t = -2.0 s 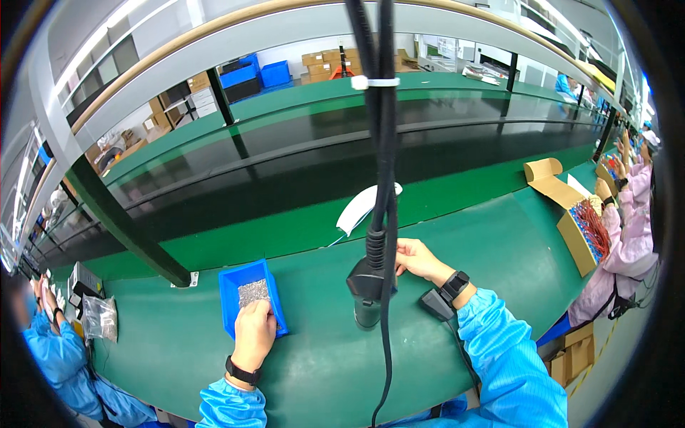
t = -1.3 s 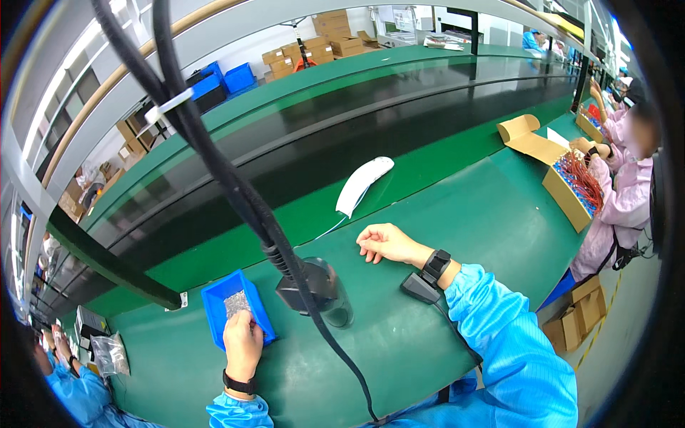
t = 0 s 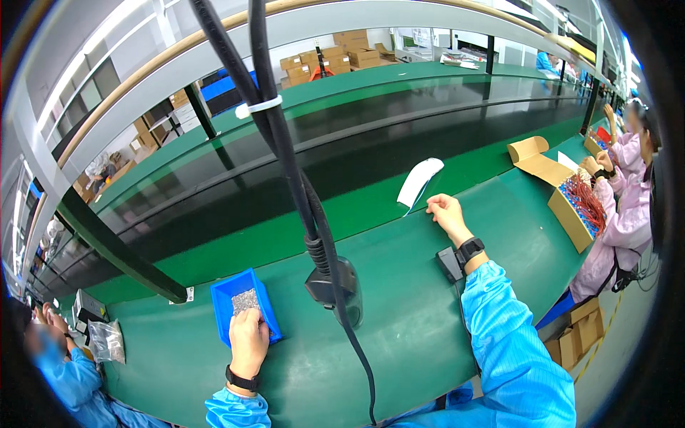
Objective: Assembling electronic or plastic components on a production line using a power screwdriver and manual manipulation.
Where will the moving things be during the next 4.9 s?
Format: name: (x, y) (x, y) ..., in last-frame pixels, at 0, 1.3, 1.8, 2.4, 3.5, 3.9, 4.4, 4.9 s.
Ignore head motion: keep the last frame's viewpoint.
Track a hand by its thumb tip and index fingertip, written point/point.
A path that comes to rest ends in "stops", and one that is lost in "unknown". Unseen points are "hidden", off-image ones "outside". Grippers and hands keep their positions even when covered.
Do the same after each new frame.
left hand: (261, 325)/(260, 324) (260, 326)/(259, 325) (258, 324)/(258, 321) (256, 324)/(255, 313) (260, 322)/(266, 306) stops
right hand: (428, 203)/(426, 203) (435, 194)/(436, 188) (424, 202)/(424, 196) (414, 209)/(411, 207) stops

